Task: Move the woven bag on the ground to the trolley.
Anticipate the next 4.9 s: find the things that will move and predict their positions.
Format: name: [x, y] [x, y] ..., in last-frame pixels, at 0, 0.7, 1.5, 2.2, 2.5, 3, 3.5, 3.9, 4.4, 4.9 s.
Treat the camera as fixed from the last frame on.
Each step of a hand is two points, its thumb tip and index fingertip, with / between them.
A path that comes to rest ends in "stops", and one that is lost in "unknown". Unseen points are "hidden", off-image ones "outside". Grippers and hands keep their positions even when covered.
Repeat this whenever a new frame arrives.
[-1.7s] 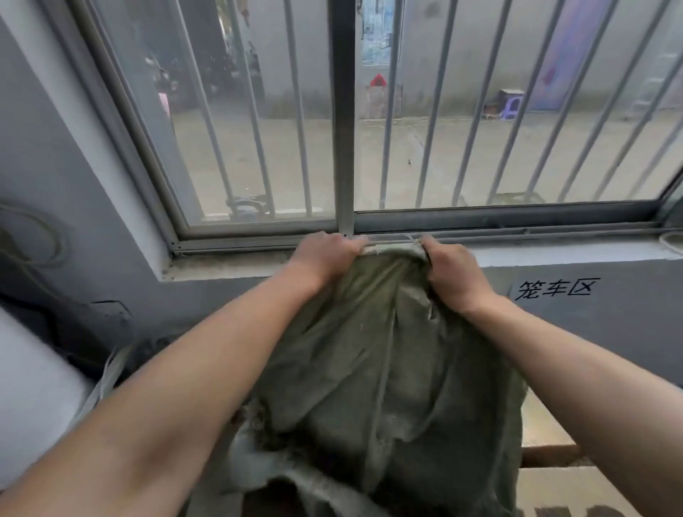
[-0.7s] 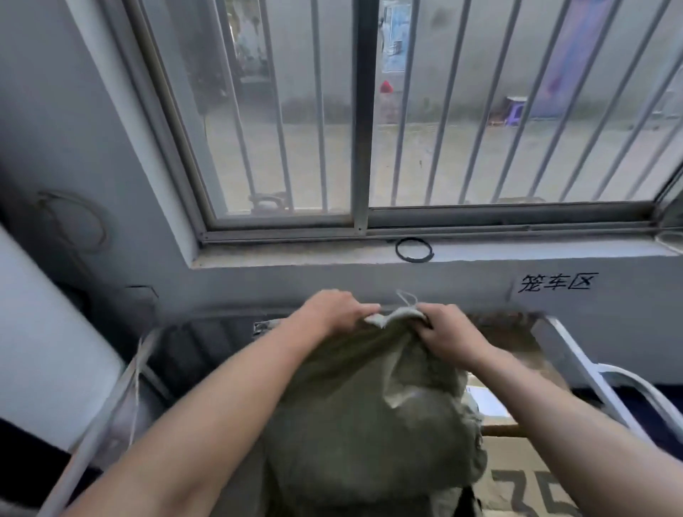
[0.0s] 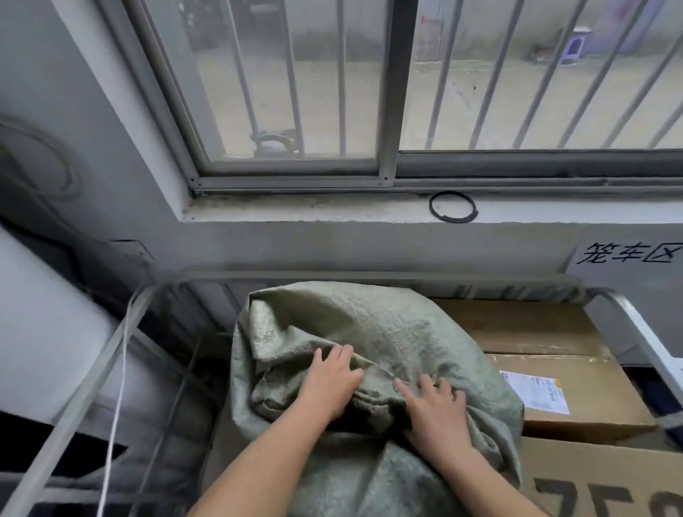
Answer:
green woven bag: [374, 400] [381, 406] [388, 393] [403, 381] [391, 396] [383, 399] [387, 369] [403, 352] [444, 188] [584, 329]
left hand: [338, 392]/[356, 368] [373, 397]/[407, 344] [380, 360]/[401, 338] [403, 354]/[402, 292] [357, 361]/[352, 370] [348, 382]/[354, 371] [374, 339]/[376, 332] [394, 281]/[398, 273] outside [604, 144]/outside
right hand: [406, 440]/[397, 385] [415, 412]/[401, 360] [426, 394]/[415, 343] [434, 342]/[440, 332] [391, 398]/[411, 366] [389, 414]/[396, 341] [415, 369]/[409, 349] [432, 291]/[430, 291] outside outside

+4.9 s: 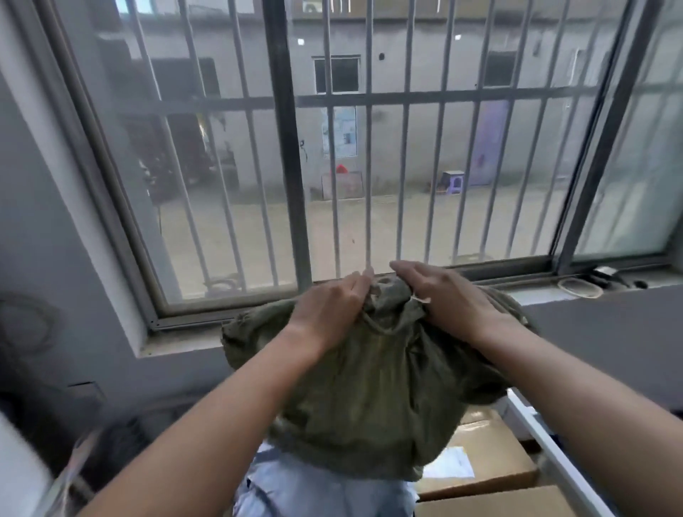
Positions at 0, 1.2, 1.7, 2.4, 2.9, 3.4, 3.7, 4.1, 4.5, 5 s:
green woven bag: [368, 378] outside outside outside outside outside outside outside outside [664, 492]
left hand: [354, 294]/[373, 258] outside outside outside outside outside outside [679, 365]/[673, 358] [606, 447]/[598, 438] [585, 501]/[564, 472]
right hand: [411, 297]/[393, 264] outside unknown

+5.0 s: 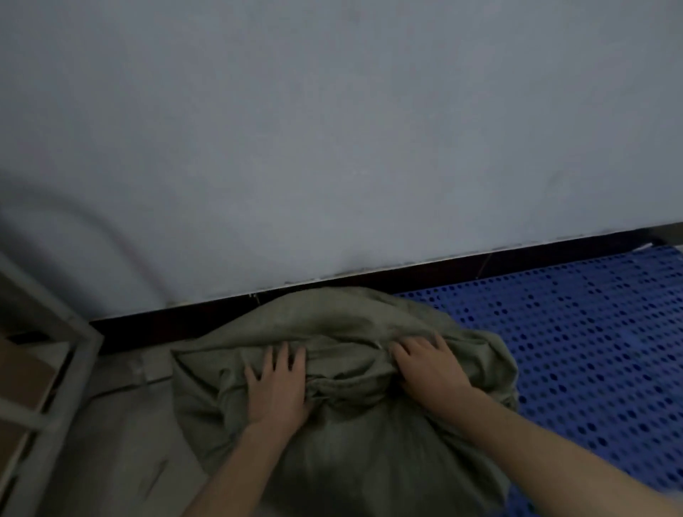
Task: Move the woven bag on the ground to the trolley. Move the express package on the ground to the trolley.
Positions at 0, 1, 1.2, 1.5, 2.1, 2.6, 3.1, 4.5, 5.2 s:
green woven bag: [352, 405] [115, 327] stops
left hand: [320, 392]/[299, 338] [261, 308]/[257, 302] [206, 218]/[209, 210] unknown
right hand: [395, 375]/[390, 342] [396, 290]/[384, 277] [418, 194]/[388, 173] unknown

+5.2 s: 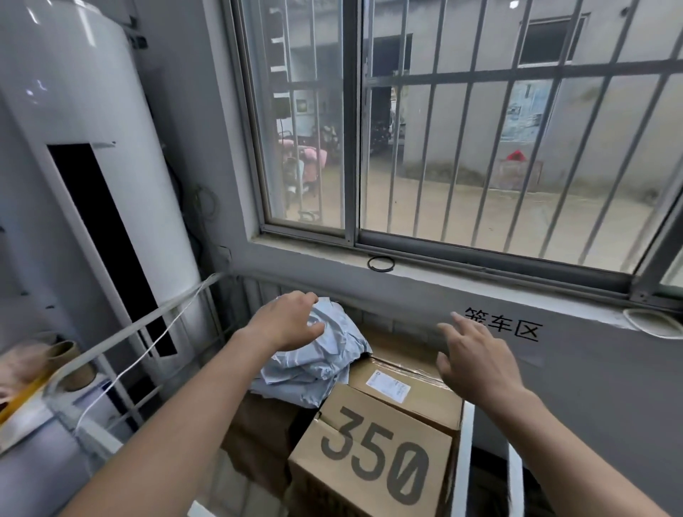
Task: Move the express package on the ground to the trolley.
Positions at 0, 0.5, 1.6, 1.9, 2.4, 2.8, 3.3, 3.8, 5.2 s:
pale blue-grey mailer package: [315, 346] [315, 346] [315, 346] [315, 346] [311, 348] [321, 335] [329, 312] [362, 290] [418, 370]
left hand: [322, 319]/[315, 298] [327, 315]/[320, 293] [290, 284]/[300, 267] [308, 307]/[323, 285] [317, 322]/[333, 308] [319, 303]/[323, 297] [316, 283]/[321, 280] [337, 277]/[353, 276] [408, 399]/[402, 391]
right hand: [438, 351]/[439, 322] [464, 338]/[467, 310] [343, 309]/[356, 283] [330, 313]/[353, 297] [336, 339]/[349, 340] [362, 327]/[365, 318] [374, 308]/[376, 296] [397, 326]/[395, 284] [423, 367]/[433, 363]

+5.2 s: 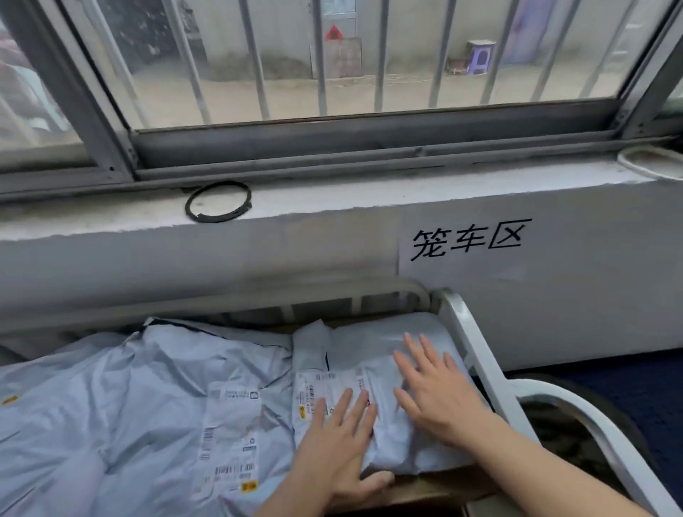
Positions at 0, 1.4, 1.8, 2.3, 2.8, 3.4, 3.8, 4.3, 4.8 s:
pale blue-grey mailer package: [384, 394] [389, 489] stops
pale blue-grey mailer package: [203, 416] [203, 416] [203, 416] [135, 443] [129, 413] [188, 370] [308, 385] [337, 405] [397, 387]
left hand: [389, 466]/[359, 431] [140, 466]/[163, 408] outside outside/[90, 471] outside/[86, 493] [73, 454]/[124, 401] [228, 452]/[250, 393] [419, 441]/[405, 380] [375, 412]/[353, 355]
right hand: [394, 389]/[395, 356] [334, 388]/[337, 337] outside/[155, 396] outside/[117, 486] [184, 506]/[157, 424] [301, 399]/[217, 323] [452, 372]/[370, 314] [424, 350]/[428, 332] [493, 353]/[477, 313]

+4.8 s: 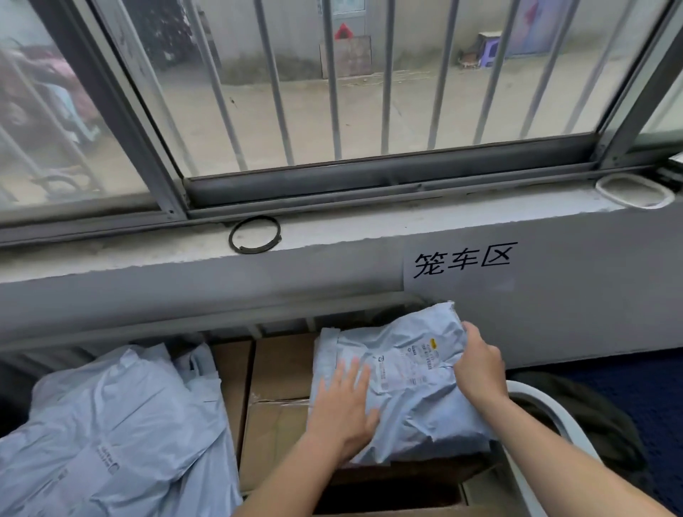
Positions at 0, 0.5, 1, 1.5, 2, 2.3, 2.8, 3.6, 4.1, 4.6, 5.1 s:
pale blue-grey mailer package: [400, 384] [382, 387] stops
left hand: [382, 403]/[366, 359] [355, 386]/[338, 353] [360, 394]/[340, 369] [361, 394]/[342, 360] [363, 393]/[341, 361] [363, 393]/[341, 365] [361, 395]/[340, 370] [364, 394]/[343, 361] [363, 393]/[343, 359] [304, 414]/[301, 374] outside/[100, 457]
right hand: [476, 357]/[465, 325] [400, 380]/[413, 354] [404, 382]/[416, 351] [406, 386]/[415, 353] [366, 386]/[367, 355] [366, 387]/[369, 353] [368, 387]/[376, 354] [402, 386]/[408, 350] [403, 388]/[407, 351] [394, 418]/[405, 375] [235, 483]/[227, 419]

